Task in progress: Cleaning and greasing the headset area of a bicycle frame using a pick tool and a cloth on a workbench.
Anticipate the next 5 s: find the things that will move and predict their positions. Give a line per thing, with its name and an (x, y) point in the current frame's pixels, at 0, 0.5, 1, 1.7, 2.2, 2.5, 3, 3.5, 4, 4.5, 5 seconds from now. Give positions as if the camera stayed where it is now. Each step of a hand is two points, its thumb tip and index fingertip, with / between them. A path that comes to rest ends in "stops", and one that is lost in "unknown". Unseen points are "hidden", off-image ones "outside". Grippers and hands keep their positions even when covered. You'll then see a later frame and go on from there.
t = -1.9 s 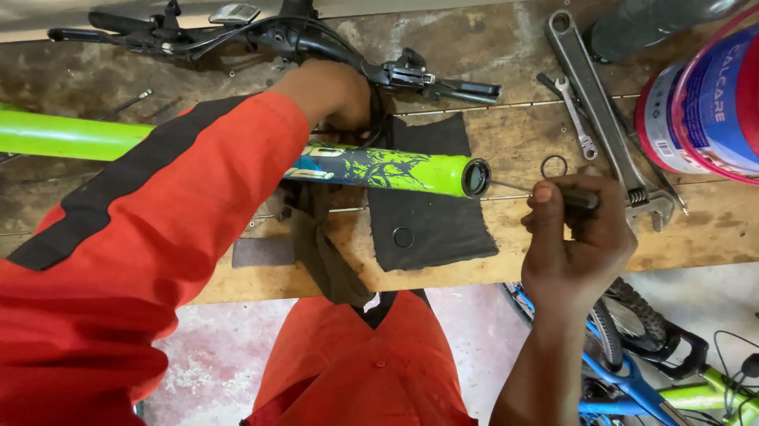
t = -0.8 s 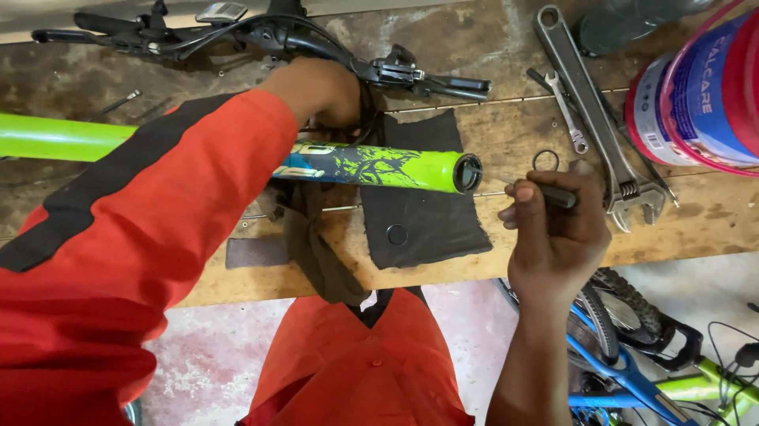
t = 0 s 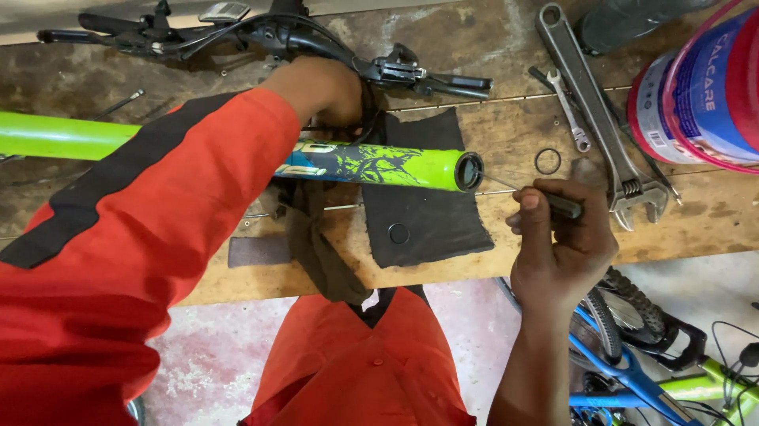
black-handled pick tool: (536, 195) (529, 194) (525, 196) (531, 205) (529, 192) (564, 229) (504, 252) (506, 258) (481, 249) (467, 252) (467, 261)
olive-brown rag: (315, 246) (315, 246) (315, 246) (315, 246) (315, 246) (315, 246) (315, 246) (315, 246) (314, 244) (332, 236) (379, 278)
left hand: (342, 111)/(337, 119) (341, 109)/(334, 119) (346, 112)/(336, 120) (353, 113)/(343, 122) (345, 114)/(328, 128) (347, 115)/(322, 120) (361, 131)/(332, 127) (361, 87)/(345, 99) (315, 258)/(281, 241) (322, 268)/(305, 262) (341, 347)/(335, 334)
right hand: (533, 192)/(538, 187) (527, 194)/(534, 188) (523, 200)/(529, 191) (524, 206)/(527, 201) (520, 190)/(522, 181) (574, 225)/(572, 226) (508, 257)/(509, 244) (507, 256)/(505, 250) (485, 257)/(488, 240) (465, 255)/(473, 250) (464, 263)/(471, 260)

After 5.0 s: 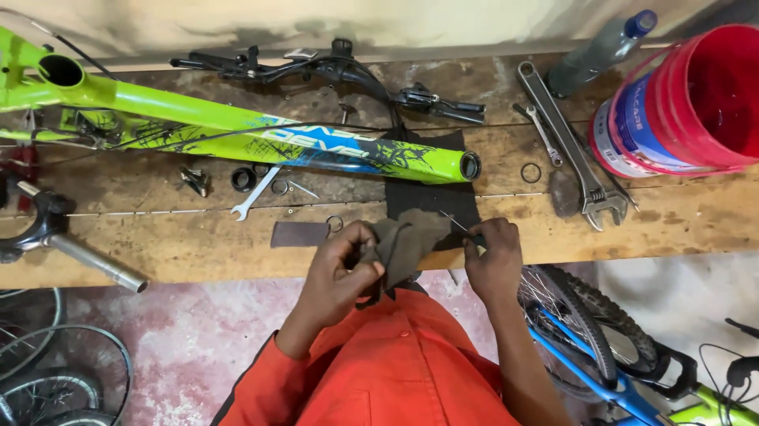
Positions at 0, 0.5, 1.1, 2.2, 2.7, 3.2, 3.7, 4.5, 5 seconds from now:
olive-brown rag: (401, 245) (460, 253) (523, 289) (516, 292) (518, 292) (509, 290) (505, 275) (509, 271) (509, 293)
left hand: (381, 264)/(375, 259) (450, 297)/(438, 288) (442, 234)/(438, 213) (428, 216)/(438, 202) (416, 213)/(424, 205) (502, 284)/(503, 247) (502, 262)/(476, 271) (505, 262)/(505, 264) (516, 283)/(509, 282)
right hand: (467, 242)/(472, 236) (502, 259)/(480, 267) (574, 274)/(554, 284) (564, 275)/(543, 271) (563, 272)/(537, 269) (517, 298)/(513, 318) (546, 265)/(537, 285) (578, 264)/(566, 263) (533, 284)/(530, 290)

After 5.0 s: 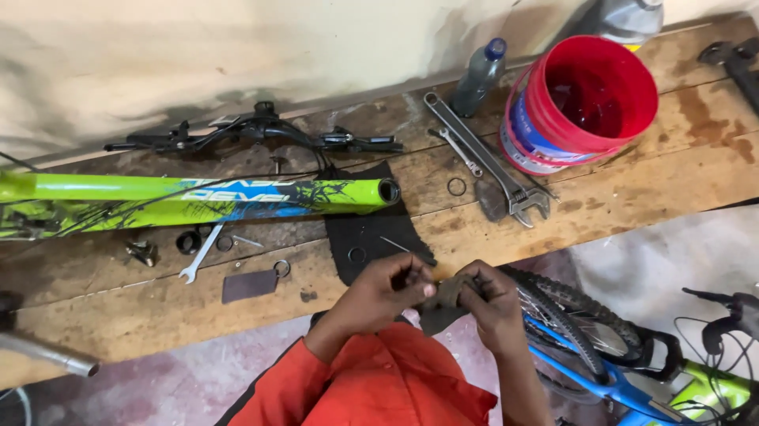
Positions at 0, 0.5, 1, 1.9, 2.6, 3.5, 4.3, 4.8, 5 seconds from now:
olive-brown rag: (447, 299) (447, 283) (436, 253) (422, 236) (422, 237) (419, 237) stops
left hand: (434, 286)/(429, 286) (381, 231)/(371, 224) (340, 212)/(326, 175) (343, 206)/(335, 183) stops
right hand: (457, 285)/(455, 291) (453, 262)/(458, 269) (418, 209)/(423, 211) (405, 186)/(406, 193) (397, 174)/(395, 166) (393, 183)/(403, 178) (404, 188)/(405, 201) stops

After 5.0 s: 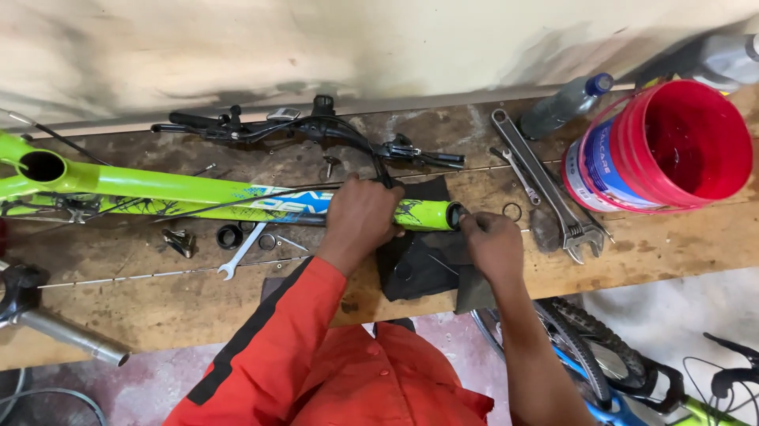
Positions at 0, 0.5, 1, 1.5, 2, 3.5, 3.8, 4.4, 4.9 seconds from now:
olive-brown rag: (470, 275) (485, 282) (480, 276) (480, 277) (482, 274) (471, 271) (465, 270) (472, 273) (466, 265)
right hand: (465, 218)/(462, 228) (457, 210)/(449, 204) (456, 209)/(452, 206) (467, 221)/(463, 229) (452, 207)/(455, 205) (459, 245)/(459, 249) (449, 229)/(453, 215) (464, 234)/(464, 234) (457, 227)/(473, 215)

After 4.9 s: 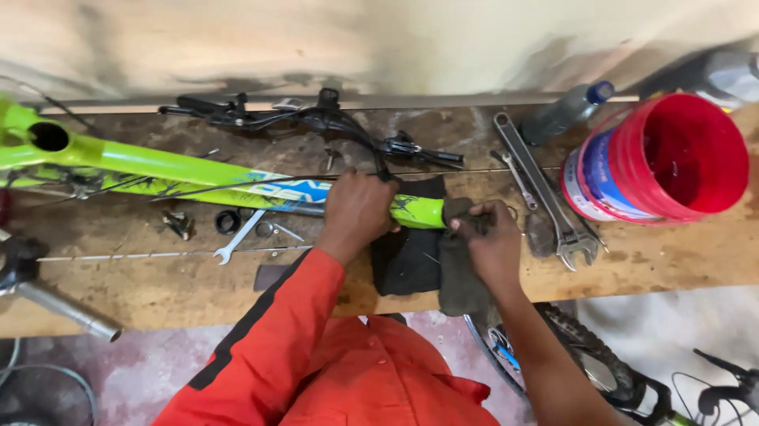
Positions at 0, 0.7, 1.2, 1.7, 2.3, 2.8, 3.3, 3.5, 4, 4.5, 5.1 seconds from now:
olive-brown rag: (461, 263) (473, 265) (468, 270) (478, 277) (496, 278) (509, 303) (478, 291) (479, 295) (485, 312) (466, 304) (484, 310)
left hand: (395, 227)/(386, 199) (398, 229)/(388, 203) (398, 229)/(389, 201) (396, 231)/(388, 198) (413, 244)/(422, 203) (484, 286)/(482, 280) (446, 267)/(451, 269) (439, 270)/(444, 272) (456, 303)/(462, 299) (432, 285)/(438, 277) (475, 316)/(479, 304)
right hand: (455, 224)/(472, 214) (457, 206)/(453, 200) (457, 243)/(454, 242) (506, 254)/(513, 257) (518, 282)/(525, 241) (523, 296)/(512, 253) (531, 280)/(515, 284) (543, 278)/(523, 280) (554, 276)/(535, 278) (525, 303)/(522, 294) (481, 297)/(488, 293)

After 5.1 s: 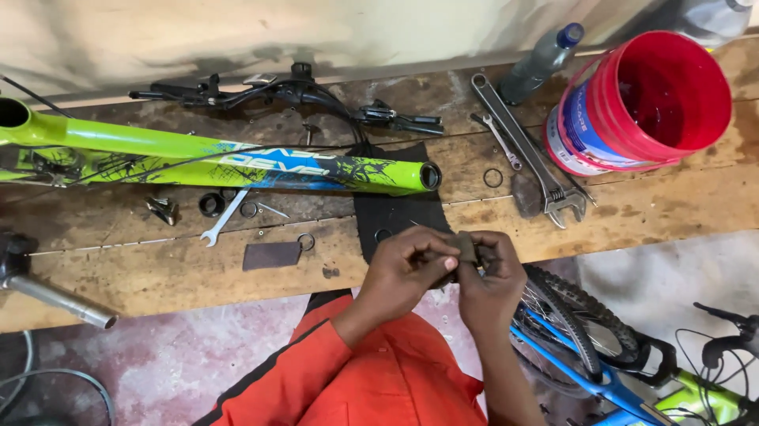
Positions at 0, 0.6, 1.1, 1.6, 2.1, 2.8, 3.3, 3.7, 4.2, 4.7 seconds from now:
olive-brown rag: (461, 254) (449, 244) (425, 237) (423, 226) (418, 233) (413, 231) (419, 233) (422, 227) (429, 229) (417, 231)
left hand: (453, 261)/(455, 249) (433, 221)/(441, 213) (410, 193)/(403, 160) (412, 187)/(403, 157) (410, 187)/(400, 157) (412, 188)/(401, 157) (412, 189)/(402, 155) (413, 183)/(404, 156) stops
right hand: (457, 242)/(464, 237) (463, 211)/(467, 212) (442, 183)/(447, 189) (437, 164)/(436, 159) (436, 172)/(448, 170) (442, 175)/(436, 166) (437, 167)/(445, 165) (436, 173)/(433, 167) (446, 172)/(453, 181) (438, 178)/(434, 168)

